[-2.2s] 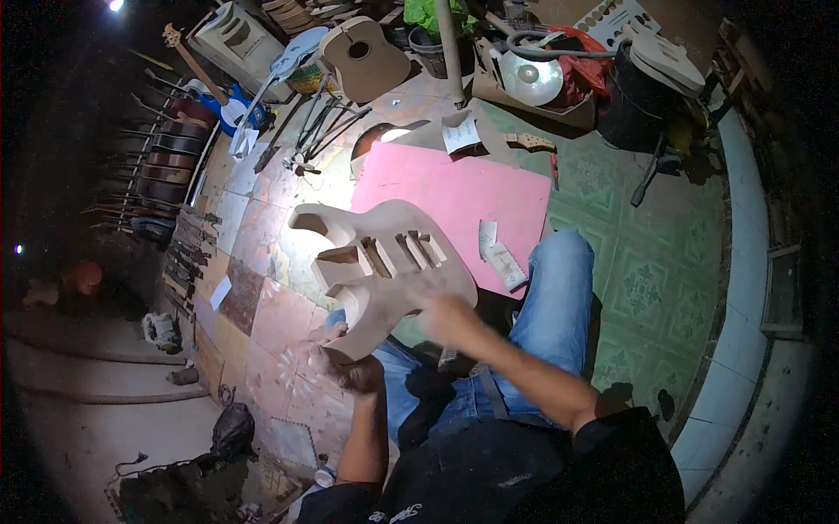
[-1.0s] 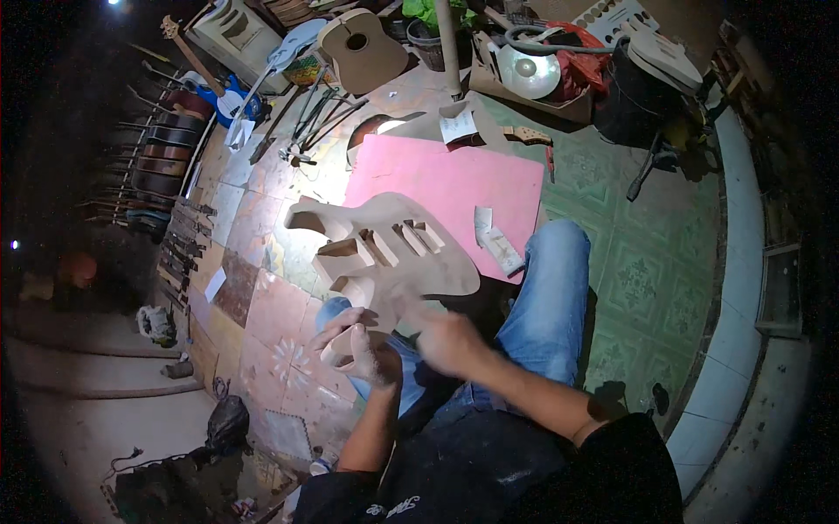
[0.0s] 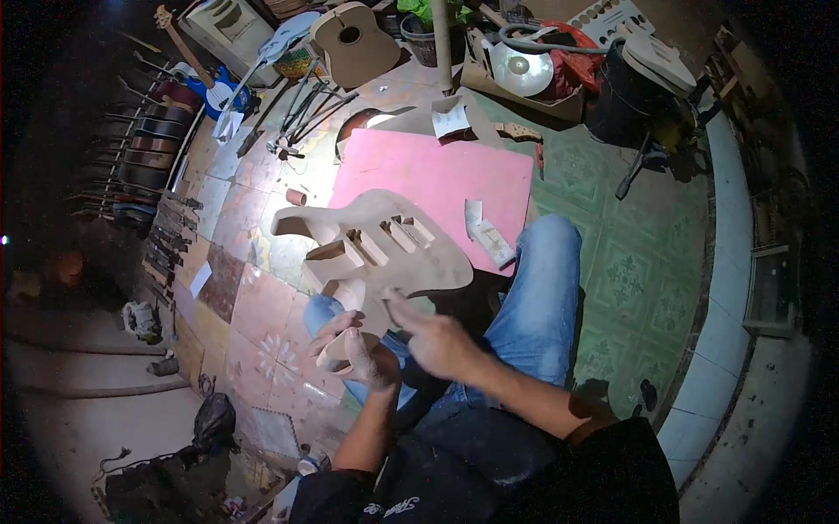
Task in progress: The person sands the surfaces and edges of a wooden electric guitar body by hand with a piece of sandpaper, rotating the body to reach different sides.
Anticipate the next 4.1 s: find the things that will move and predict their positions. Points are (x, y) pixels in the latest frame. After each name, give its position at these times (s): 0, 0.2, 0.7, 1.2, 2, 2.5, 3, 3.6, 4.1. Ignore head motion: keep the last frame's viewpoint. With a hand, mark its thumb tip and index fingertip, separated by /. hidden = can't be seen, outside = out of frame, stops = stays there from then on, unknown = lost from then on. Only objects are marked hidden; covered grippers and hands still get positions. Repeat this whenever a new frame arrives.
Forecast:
small piece of sandpaper: (392, 301) (430, 279) (364, 353) (403, 302) (390, 332) (459, 267) (411, 288) (413, 286) (391, 290)
left hand: (349, 336)/(343, 323) (350, 335)/(344, 322) (319, 366)/(334, 333) (329, 348)/(337, 304) (333, 349)/(341, 323) (361, 331)/(339, 330) (346, 338)/(331, 330) (343, 342)/(327, 336) (346, 353)/(341, 341)
right hand: (424, 327)/(401, 291) (432, 314)/(410, 279) (409, 362)/(375, 337) (409, 346)/(384, 318) (418, 347)/(383, 313) (451, 297)/(433, 264) (433, 315)/(410, 280) (433, 304)/(406, 277) (411, 300)/(389, 276)

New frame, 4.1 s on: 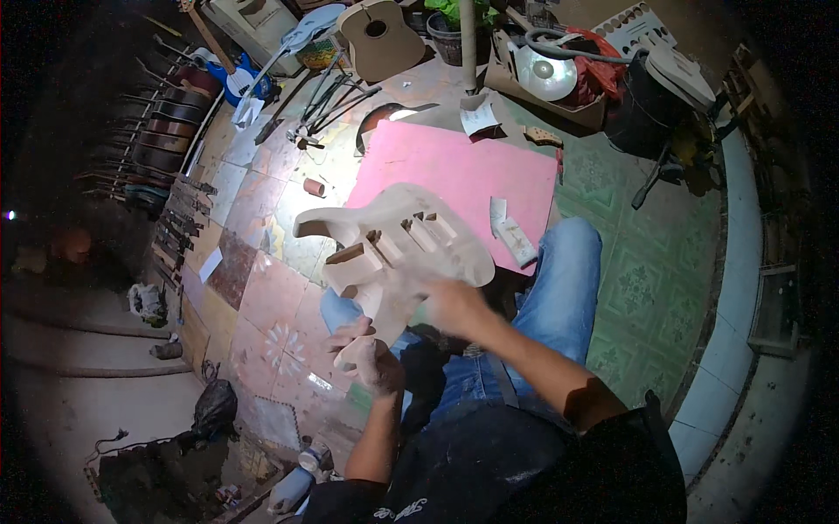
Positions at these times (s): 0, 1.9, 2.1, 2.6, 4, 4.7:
unfinished wooden electric guitar body: (406, 249) (406, 256) (406, 253) (402, 252) (414, 187) (425, 197)
small piece of sandpaper: (413, 284) (424, 296) (438, 293) (401, 398) (495, 266) (480, 286)
left hand: (363, 345)/(359, 333) (351, 362)/(355, 343) (360, 359)/(350, 346) (320, 361)/(340, 341) (371, 283)/(373, 267) (450, 282)/(459, 286)
right hand: (433, 295)/(412, 270) (441, 332)/(418, 318) (456, 317)/(437, 305) (435, 394)/(379, 357) (493, 268)/(495, 259) (485, 285)/(483, 275)

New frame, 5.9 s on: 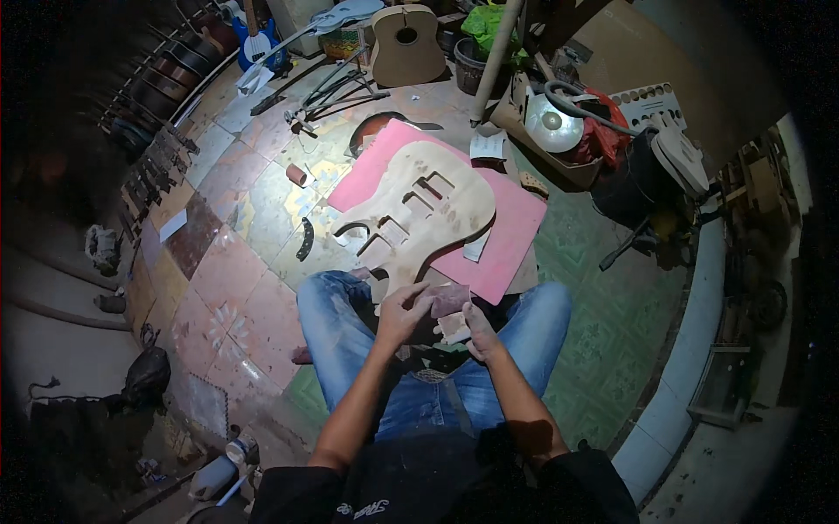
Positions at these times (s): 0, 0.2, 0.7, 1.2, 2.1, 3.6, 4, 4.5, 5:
unfinished wooden electric guitar body: (417, 215) (417, 215) (424, 201) (424, 200) (427, 202) hidden hidden hidden (431, 197)
small piece of sandpaper: (447, 301) (442, 305) (459, 255) (456, 234) (485, 231) (473, 220) (444, 232) (483, 199) (469, 242)
white sanding block: (454, 327) (450, 330) (463, 279) hidden hidden hidden hidden hidden hidden
left hand: (432, 299)/(426, 282) (429, 306)/(425, 293) (414, 266)/(401, 240) (406, 242)/(381, 206) (403, 247)/(384, 205) unknown
right hand: (470, 301)/(444, 307) (455, 298)/(440, 300) (456, 256)/(454, 251) (459, 237)/(461, 224) (467, 241)/(474, 229) (468, 217)/(473, 200) (451, 231)/(454, 215) (470, 217)/(474, 198) (471, 242)/(477, 227)

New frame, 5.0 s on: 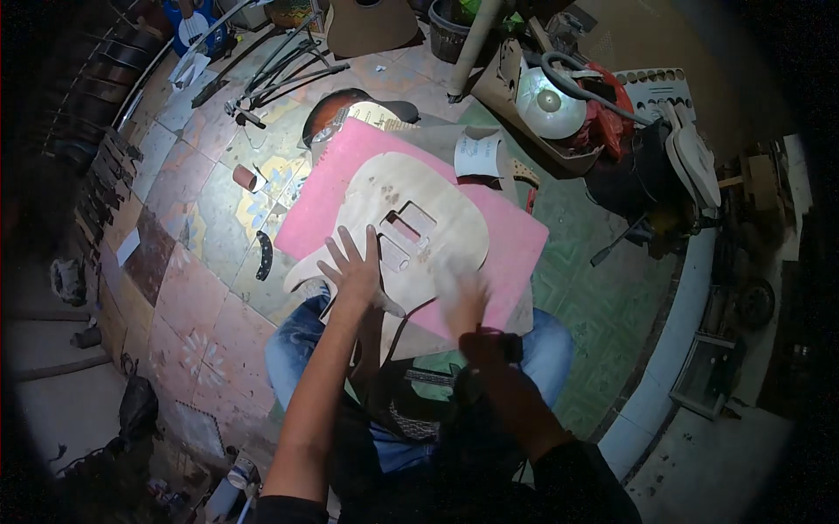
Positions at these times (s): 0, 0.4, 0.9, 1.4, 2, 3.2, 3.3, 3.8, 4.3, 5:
unfinished wooden electric guitar body: (400, 236) (396, 238) (401, 236) (395, 238) hidden (400, 256) (403, 256) (412, 258) (409, 260) (404, 262)
small piece of sandpaper: (450, 278) (422, 315) (472, 266) (470, 248) (463, 215) (471, 316) (465, 324) (468, 318) (475, 291) (445, 314)
pink foam mat: (498, 236) (498, 236) (498, 236) (498, 236) (498, 236) (497, 270) (502, 268) (502, 257) stops
right hand: (451, 278)/(459, 259) (428, 321)/(426, 299) (457, 284)/(457, 265) (457, 258)/(468, 236) (453, 236)/(460, 206) (470, 314)/(476, 305) (462, 329)/(472, 316) (464, 306)/(466, 291) (466, 297)/(468, 280) (451, 309)/(447, 290)

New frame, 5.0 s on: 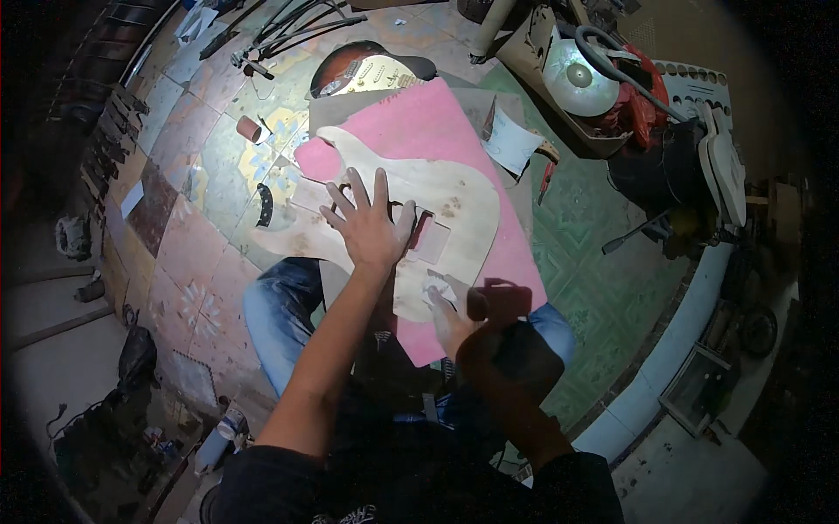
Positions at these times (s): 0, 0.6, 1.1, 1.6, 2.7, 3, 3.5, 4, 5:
unfinished wooden electric guitar body: (404, 229) (410, 229) (409, 229) (409, 229) (389, 214) (395, 217) (391, 199) (399, 211) (382, 235)
small piece of sandpaper: (440, 290) (491, 205) (482, 210) (477, 225) (504, 308) (497, 302) (506, 291) (531, 203) (436, 222)
white sanding block: hidden hidden hidden hidden (493, 329) (487, 321) (495, 311) (534, 227) hidden
right hand: (448, 285)/(447, 264) (472, 233)/(489, 219) (467, 224)/(482, 205) (462, 219)/(471, 201) (496, 315)/(511, 298) (490, 305)/(502, 288) (504, 294)/(512, 277) (539, 192)/(532, 180) (429, 233)/(432, 208)

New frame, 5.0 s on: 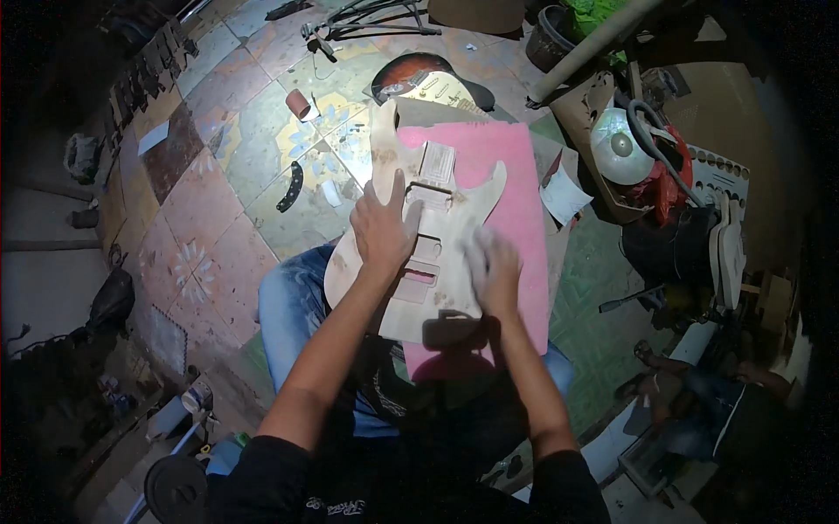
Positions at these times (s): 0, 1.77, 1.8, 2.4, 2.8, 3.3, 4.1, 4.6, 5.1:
small piece of sandpaper: (477, 249) (477, 230) (480, 220) (483, 206) (467, 247) (457, 251) (463, 278) (475, 239) (465, 240)
left hand: (418, 207)/(392, 174) (426, 217)/(417, 182) (427, 216)/(419, 182) (429, 218)/(420, 184) (425, 215)/(419, 181) (418, 211)/(419, 184) (412, 210)/(414, 179) stops
right hand: (468, 258)/(476, 236) (477, 225)/(488, 206) (480, 223)/(489, 204) (477, 225)/(487, 204) (468, 246)/(476, 225) (453, 259)/(454, 236) (457, 289)/(463, 268) (465, 264)/(477, 241) (453, 268)/(468, 242)

